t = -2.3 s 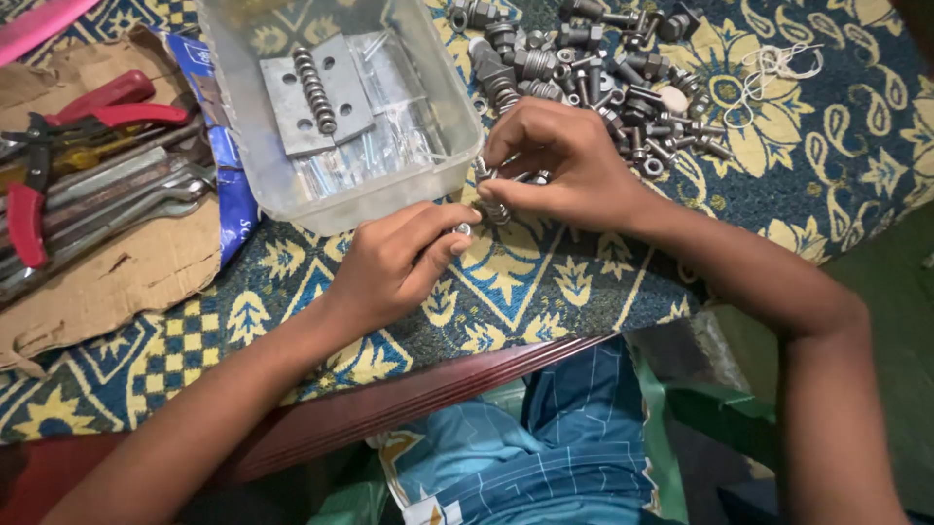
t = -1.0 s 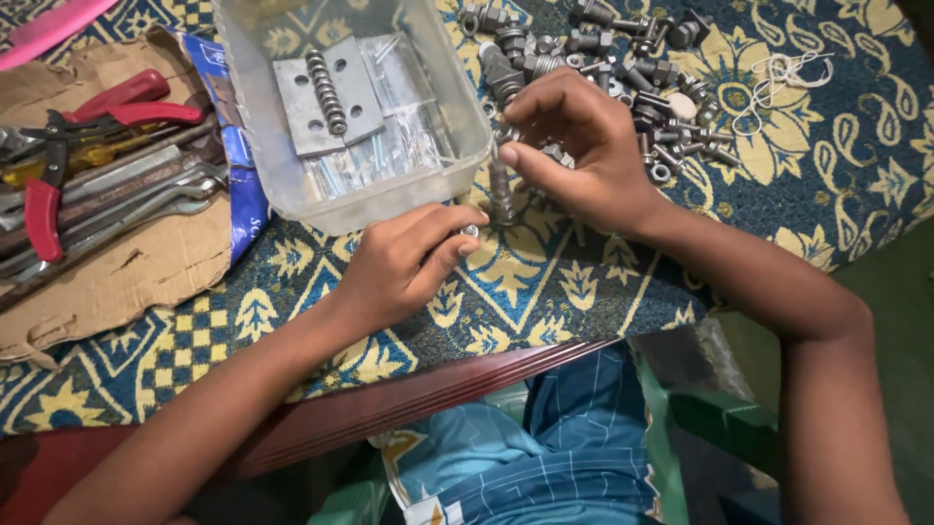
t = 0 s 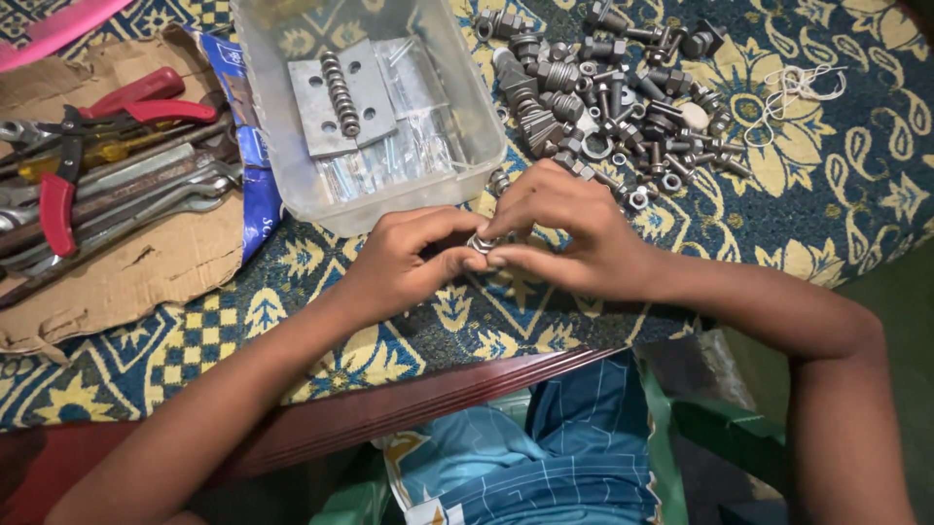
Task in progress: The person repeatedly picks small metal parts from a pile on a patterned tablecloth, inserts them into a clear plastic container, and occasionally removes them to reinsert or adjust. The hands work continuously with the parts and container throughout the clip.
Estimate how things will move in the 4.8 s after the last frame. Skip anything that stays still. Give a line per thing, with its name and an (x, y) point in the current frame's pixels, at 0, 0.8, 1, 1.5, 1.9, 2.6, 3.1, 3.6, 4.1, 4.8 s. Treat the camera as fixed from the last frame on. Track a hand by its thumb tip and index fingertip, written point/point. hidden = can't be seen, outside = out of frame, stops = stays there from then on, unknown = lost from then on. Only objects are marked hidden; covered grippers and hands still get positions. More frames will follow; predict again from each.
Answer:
long bolt stacked with nuts: (479, 245) (482, 240) (488, 248) (497, 236) (353, 104) (343, 112) (341, 115) (342, 102) stops
left hand: (481, 264)/(484, 229) (477, 253)/(484, 220) (476, 264)/(487, 239) (435, 245)/(476, 218) (443, 246)/(471, 255) (461, 268)/(473, 269) (460, 271)/(473, 271) (459, 278)/(472, 277) (464, 280)/(474, 276) (468, 279)/(474, 269)
right hand: (497, 259)/(491, 233) (499, 252)/(485, 223) (504, 254)/(493, 238) (500, 224)/(486, 212) (321, 15)/(327, 24) (285, 68)/(283, 72) (348, 161)/(275, 75) (337, 148)/(294, 58) (316, 125)/(277, 3) (513, 80)/(524, 35)

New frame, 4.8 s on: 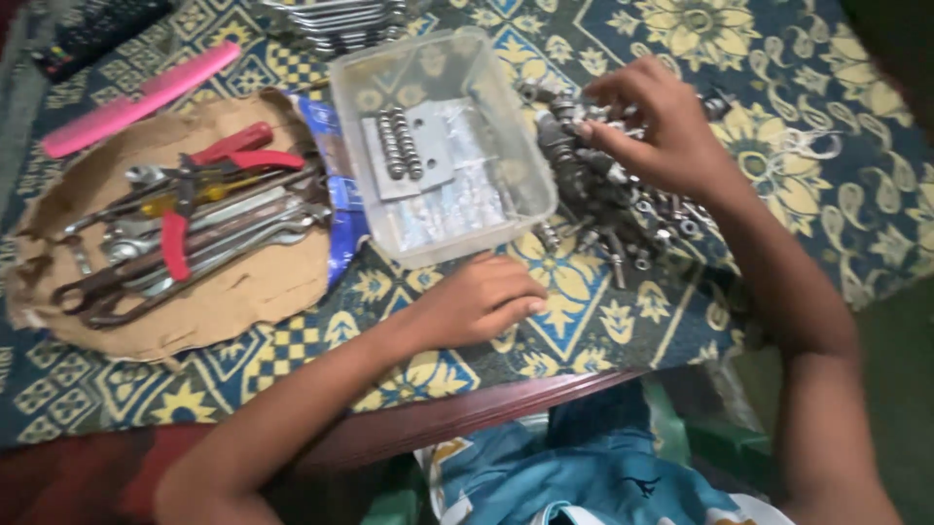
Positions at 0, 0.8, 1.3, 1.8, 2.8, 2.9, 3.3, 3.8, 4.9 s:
long thin bolt with nuts: (547, 235) (547, 235) (547, 235) (605, 256) (594, 244) (593, 243) (597, 235) hidden (606, 233)
left hand: (537, 307)/(541, 297) (560, 337)/(560, 316) (570, 330)/(552, 318) (560, 293)/(535, 296) (609, 264)/(608, 234) (601, 257)/(589, 233) (598, 263)/(589, 247) (588, 269)/(586, 250) (591, 262)/(584, 240)
right hand: (581, 133)/(592, 95) (582, 280)/(547, 180) (588, 262)/(559, 197) (638, 267)/(584, 248) (603, 250)/(591, 249) (595, 234)/(583, 224) (606, 248)/(589, 227) (610, 250)/(599, 235) (620, 202)/(621, 192)

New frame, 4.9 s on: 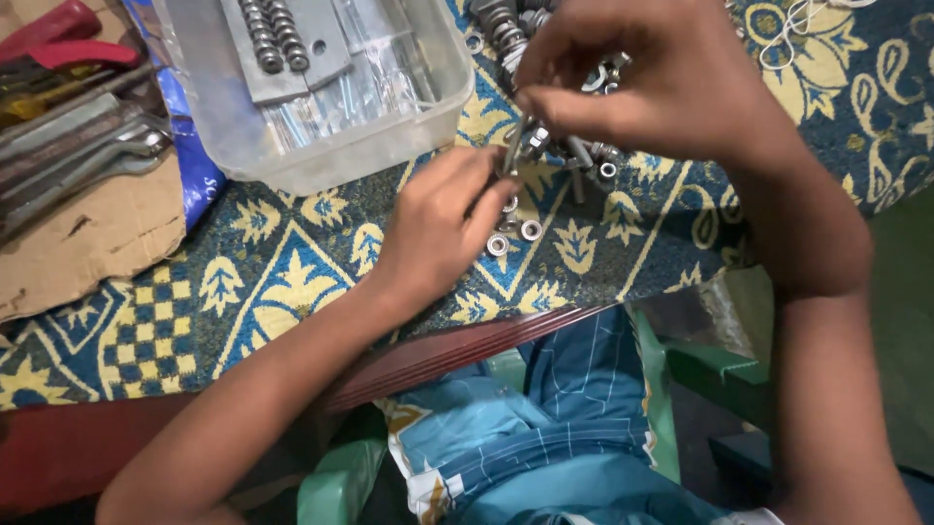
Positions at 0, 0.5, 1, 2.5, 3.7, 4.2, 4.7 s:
long thin bolt with nuts: (515, 146) hidden hidden (532, 79) (517, 136) hidden hidden
left hand: (510, 187)/(501, 157) (495, 185)/(496, 151) (515, 208)/(509, 172) (534, 412)/(537, 400) (540, 143)/(531, 119) (521, 193)/(513, 140) (493, 184)/(520, 158)

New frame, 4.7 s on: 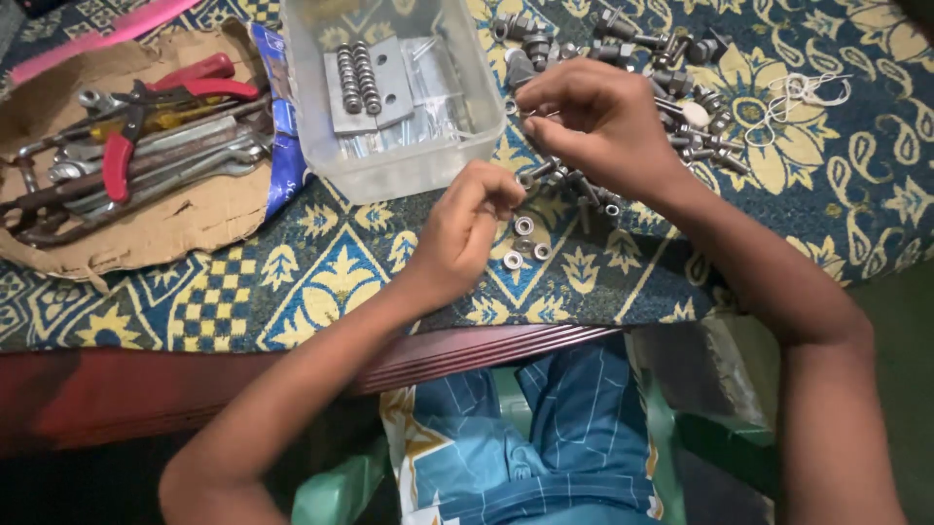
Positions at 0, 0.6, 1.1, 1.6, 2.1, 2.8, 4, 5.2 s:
long thin bolt with nuts: hidden (495, 177) (501, 193) (509, 198) stops
small steel nut: (524, 183) (524, 183) (524, 183) (524, 183) (524, 183) (516, 156) (506, 198) hidden
left hand: (492, 207)/(511, 184) (502, 204)/(503, 190) (505, 209)/(498, 198) (508, 214)/(503, 201) (510, 218)/(503, 208) (506, 222)/(498, 213) stops
right hand: (534, 119)/(528, 102) (517, 180)/(517, 168) (523, 187)/(515, 156) (523, 208)/(511, 182) (546, 189)/(524, 157) (529, 164)/(519, 149) (533, 199)/(518, 175) (529, 193)/(525, 180)

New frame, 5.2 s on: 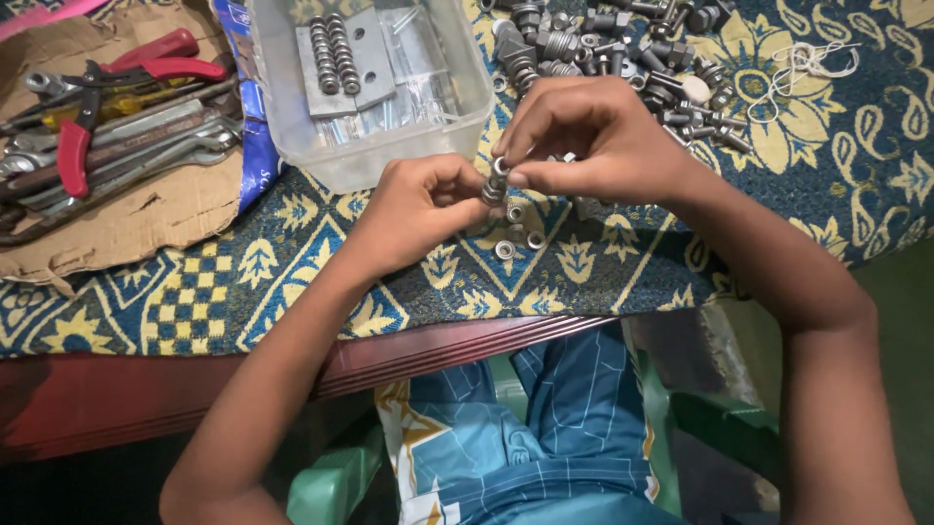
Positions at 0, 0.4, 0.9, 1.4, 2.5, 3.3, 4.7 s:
long thin bolt with nuts: (495, 187) (494, 190) (498, 195) (494, 190) (491, 184) (479, 208) (489, 190)
small steel nut: (515, 213) (515, 213) (515, 213) (515, 213) (515, 213) (498, 204) (495, 166)
left hand: (489, 209)/(482, 200) (493, 211)/(486, 201) (496, 233)/(485, 206) (498, 211)/(486, 182) (498, 214)/(477, 197) (504, 231)/(461, 198) (491, 220)/(473, 201)
right hand: (520, 178)/(516, 164) (514, 191)/(500, 172) (508, 210)/(489, 186) (499, 226)/(499, 197) (520, 145)/(502, 126) (498, 230)/(476, 169) (519, 164)/(491, 154)

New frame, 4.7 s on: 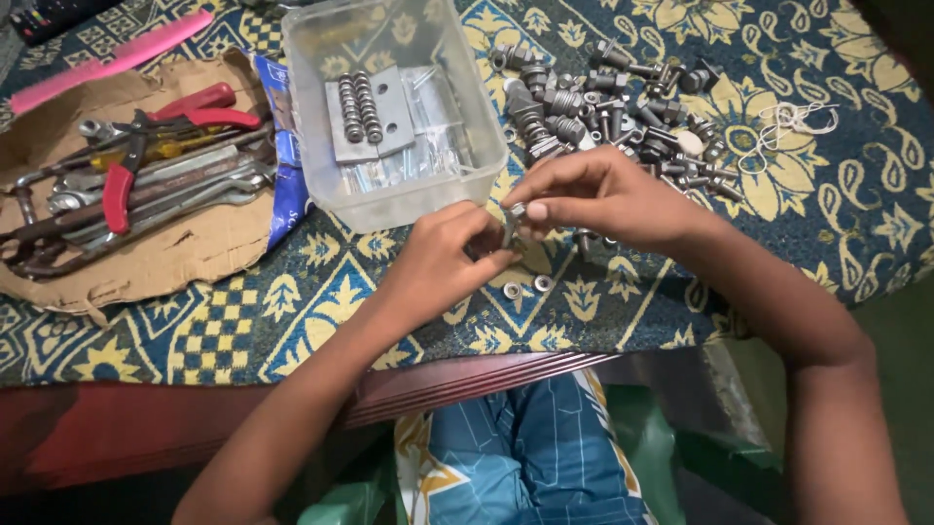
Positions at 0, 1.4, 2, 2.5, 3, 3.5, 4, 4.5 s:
small steel nut: (512, 290) (512, 290) (512, 290) (512, 290) (512, 290) (529, 275) (519, 209) (520, 201)
small steel nut: (541, 283) hidden (529, 206) (508, 238) hidden hidden hidden hidden
left hand: (511, 258)/(494, 241) (515, 244)/(501, 228) (514, 251)/(499, 236) (517, 267)/(491, 239) (516, 241)/(497, 223) (514, 239)/(495, 224) (510, 245)/(497, 227) (501, 245)/(493, 235)
right hand: (538, 209)/(512, 199) (548, 288)/(530, 262) (540, 217)/(527, 202) (518, 249)/(518, 209) (519, 268)/(525, 218) (540, 277)/(534, 262) (530, 227)/(512, 202) (528, 219)/(508, 197)

